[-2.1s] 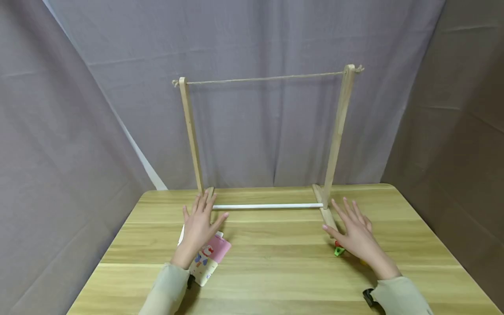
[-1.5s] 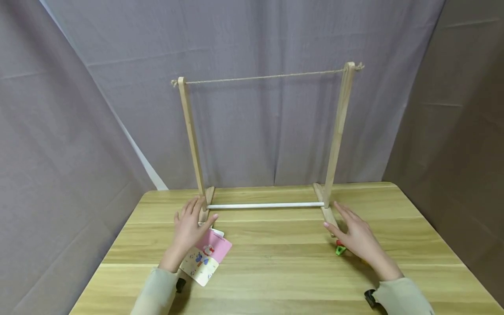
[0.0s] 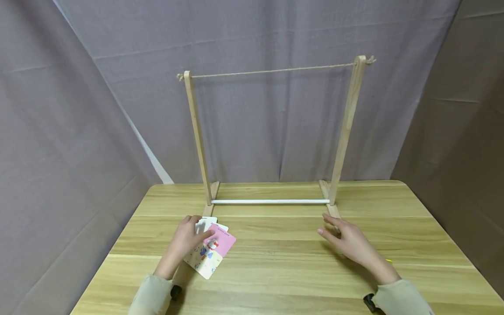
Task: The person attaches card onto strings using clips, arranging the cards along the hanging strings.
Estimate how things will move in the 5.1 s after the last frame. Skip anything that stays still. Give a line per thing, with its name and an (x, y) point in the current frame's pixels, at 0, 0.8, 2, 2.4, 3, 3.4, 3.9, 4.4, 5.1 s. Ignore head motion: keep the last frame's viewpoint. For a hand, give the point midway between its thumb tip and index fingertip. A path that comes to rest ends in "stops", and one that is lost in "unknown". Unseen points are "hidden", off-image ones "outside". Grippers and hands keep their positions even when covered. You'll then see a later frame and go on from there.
right hand: (329, 220) (327, 224) (323, 227) (324, 226) (336, 220) (348, 219) (358, 220) (360, 222) (368, 229)

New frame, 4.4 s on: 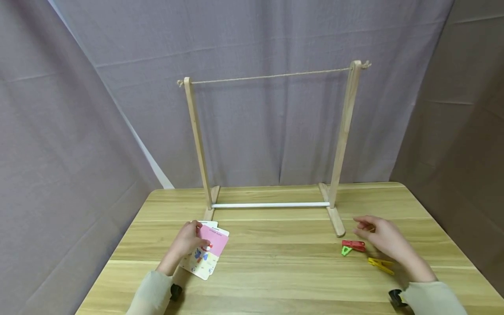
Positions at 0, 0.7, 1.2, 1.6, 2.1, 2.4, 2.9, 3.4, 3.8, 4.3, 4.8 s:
pink and yellow cartoon card: (206, 252) (205, 252) (205, 252) (205, 251) (206, 249) (206, 249) (206, 247) (206, 246) (207, 243) (206, 238) (208, 225)
red clothespin: (354, 245) (354, 245) (354, 245) (354, 245) (353, 246) (354, 246) (353, 244) (353, 242) (353, 241) (353, 238) (356, 232)
left hand: (214, 235) (214, 233) (214, 234) (214, 233) (214, 231) (215, 230) (215, 228) (216, 226) (218, 225) (216, 222) (217, 213)
right hand: (360, 224) (368, 231) (370, 239) (369, 243) (368, 244) (368, 246) (366, 242) (364, 237) (362, 232) (361, 230) (367, 224)

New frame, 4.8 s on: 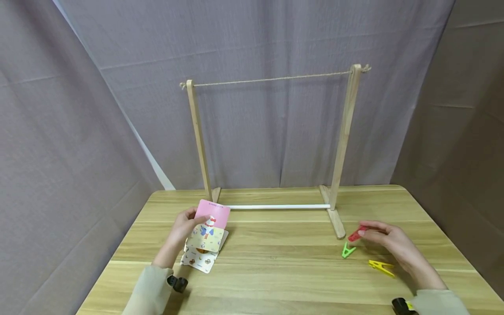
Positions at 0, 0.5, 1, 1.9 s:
pink and yellow cartoon card: (209, 226) (213, 213) (219, 202) (230, 171)
red clothespin: (357, 234) (359, 231) (362, 223) (369, 203)
left hand: (217, 214) (219, 203) (225, 191) (235, 161)
right hand: (367, 226) (369, 222) (372, 213) (383, 195)

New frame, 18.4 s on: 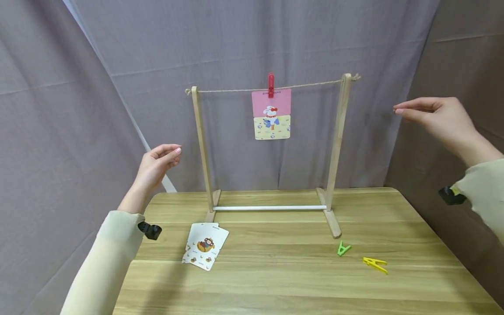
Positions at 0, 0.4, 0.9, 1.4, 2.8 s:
left hand: (190, 149) (191, 166) (190, 183) (192, 194) (202, 214)
right hand: (402, 110) (400, 131) (407, 158) (399, 179) (386, 205)

